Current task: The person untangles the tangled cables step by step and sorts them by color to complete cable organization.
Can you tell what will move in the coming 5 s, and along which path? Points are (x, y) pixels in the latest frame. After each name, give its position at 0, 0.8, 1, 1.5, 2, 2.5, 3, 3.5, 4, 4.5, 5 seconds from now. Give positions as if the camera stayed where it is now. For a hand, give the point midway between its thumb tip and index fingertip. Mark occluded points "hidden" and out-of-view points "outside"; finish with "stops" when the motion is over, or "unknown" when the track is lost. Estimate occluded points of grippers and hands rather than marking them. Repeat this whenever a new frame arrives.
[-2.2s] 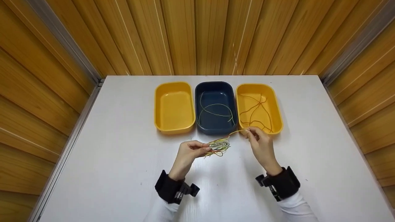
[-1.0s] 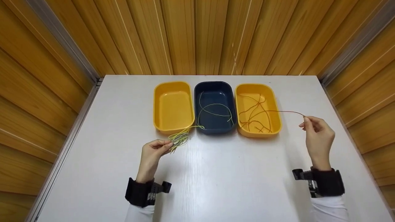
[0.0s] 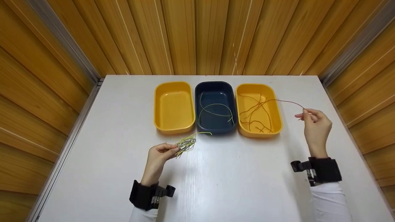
bundle of tangled cables: (186, 145) (188, 146) (190, 145) (191, 145) (191, 146) (195, 146) (206, 142) (218, 144) (223, 146) (224, 148) (226, 151)
red cable: (272, 100) (267, 95) (265, 96) (262, 101) stops
left hand: (182, 151) (184, 151) (186, 151) (187, 150) (188, 151) (192, 151) (202, 149) (214, 150) (218, 151) (220, 153) (218, 155)
right hand: (306, 111) (298, 107) (293, 108) (280, 117) (276, 122) (277, 124) (252, 137) (226, 144) (223, 147) (224, 148) (226, 150)

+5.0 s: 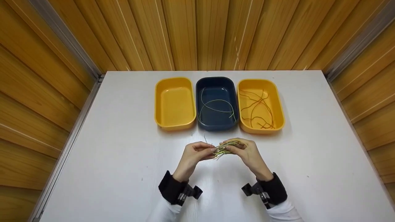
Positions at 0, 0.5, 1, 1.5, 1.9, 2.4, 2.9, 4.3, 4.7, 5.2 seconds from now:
bundle of tangled cables: (226, 148) (230, 150) (231, 152) (237, 150) (249, 145) (252, 147) (253, 147) (272, 147) (270, 149) (268, 149)
yellow-green cable: hidden hidden (215, 154) (215, 151) (216, 147) (215, 147) (213, 145) (203, 112) (212, 115) (216, 111)
left hand: (219, 152) (217, 151) (215, 148) (208, 152) (199, 150) (191, 149) (187, 148) (170, 132) (179, 126) (190, 121)
right hand: (227, 147) (230, 149) (232, 151) (240, 148) (252, 144) (257, 145) (258, 144) (278, 145) (275, 146) (273, 147)

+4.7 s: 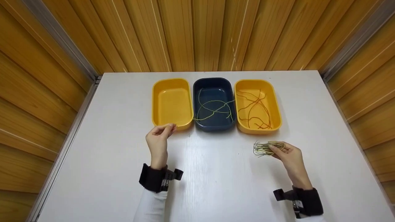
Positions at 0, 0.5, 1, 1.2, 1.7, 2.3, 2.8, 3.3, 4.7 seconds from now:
bundle of tangled cables: (267, 149) (265, 149) (263, 149) (263, 149) (260, 148) (258, 148) (256, 148) (249, 149) (243, 150)
yellow-green cable: (209, 115) (212, 111) (215, 110) (216, 110) (221, 111) (219, 103) stops
left hand: (176, 127) (187, 122) (197, 118) (201, 118) (204, 119) (205, 121) (213, 124) (232, 146) (220, 151)
right hand: (272, 146) (270, 147) (269, 147) (268, 147) (265, 147) (263, 148) (261, 148) (253, 148) (248, 149)

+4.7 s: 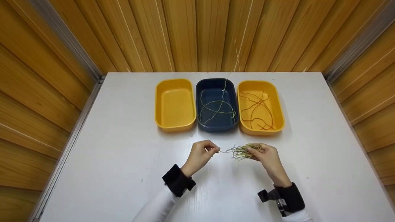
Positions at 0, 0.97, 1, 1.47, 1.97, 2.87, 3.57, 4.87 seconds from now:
bundle of tangled cables: (245, 151) (248, 149) (249, 149) (255, 147) (282, 145) (258, 149) (262, 153) (259, 153)
gray cable: (227, 150) (221, 146) (221, 145) (217, 142) (188, 136) (183, 129) (175, 116) (177, 108)
left hand: (222, 152) (209, 147) (208, 147) (195, 142) (161, 136) (159, 132) (161, 132) (168, 126)
right hand: (251, 150) (255, 146) (256, 147) (261, 146) (286, 143) (263, 147) (266, 151) (264, 151)

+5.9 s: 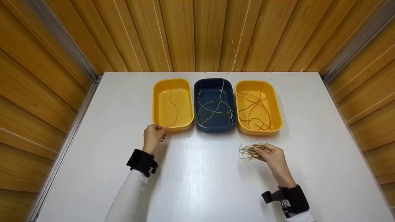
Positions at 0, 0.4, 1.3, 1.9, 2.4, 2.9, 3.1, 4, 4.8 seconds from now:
bundle of tangled cables: (252, 152) (244, 151) (233, 152) (233, 153) (240, 152) (246, 152) (246, 152) (251, 152) (257, 154)
gray cable: hidden hidden hidden (220, 154) (218, 148) (215, 146) (213, 145) (208, 137) (186, 109)
left hand: (170, 132) (194, 147) (225, 152) (221, 153) (208, 146) (195, 142) (190, 141) (170, 131) (150, 125)
right hand: (257, 150) (249, 149) (238, 151) (237, 151) (245, 150) (251, 150) (251, 151) (255, 150) (261, 153)

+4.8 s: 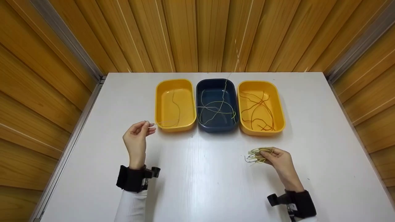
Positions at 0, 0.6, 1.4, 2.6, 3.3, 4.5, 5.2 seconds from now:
bundle of tangled cables: (259, 155) (258, 157) (257, 157) (255, 157) (253, 156) (243, 148) (238, 149)
gray cable: (188, 110) (162, 102) (167, 102) (170, 107) stops
left hand: (152, 125) (135, 122) (150, 121) (169, 127) (172, 128) (222, 152) (229, 157)
right hand: (263, 153) (262, 154) (261, 156) (259, 156) (257, 154) (247, 147) (242, 148)

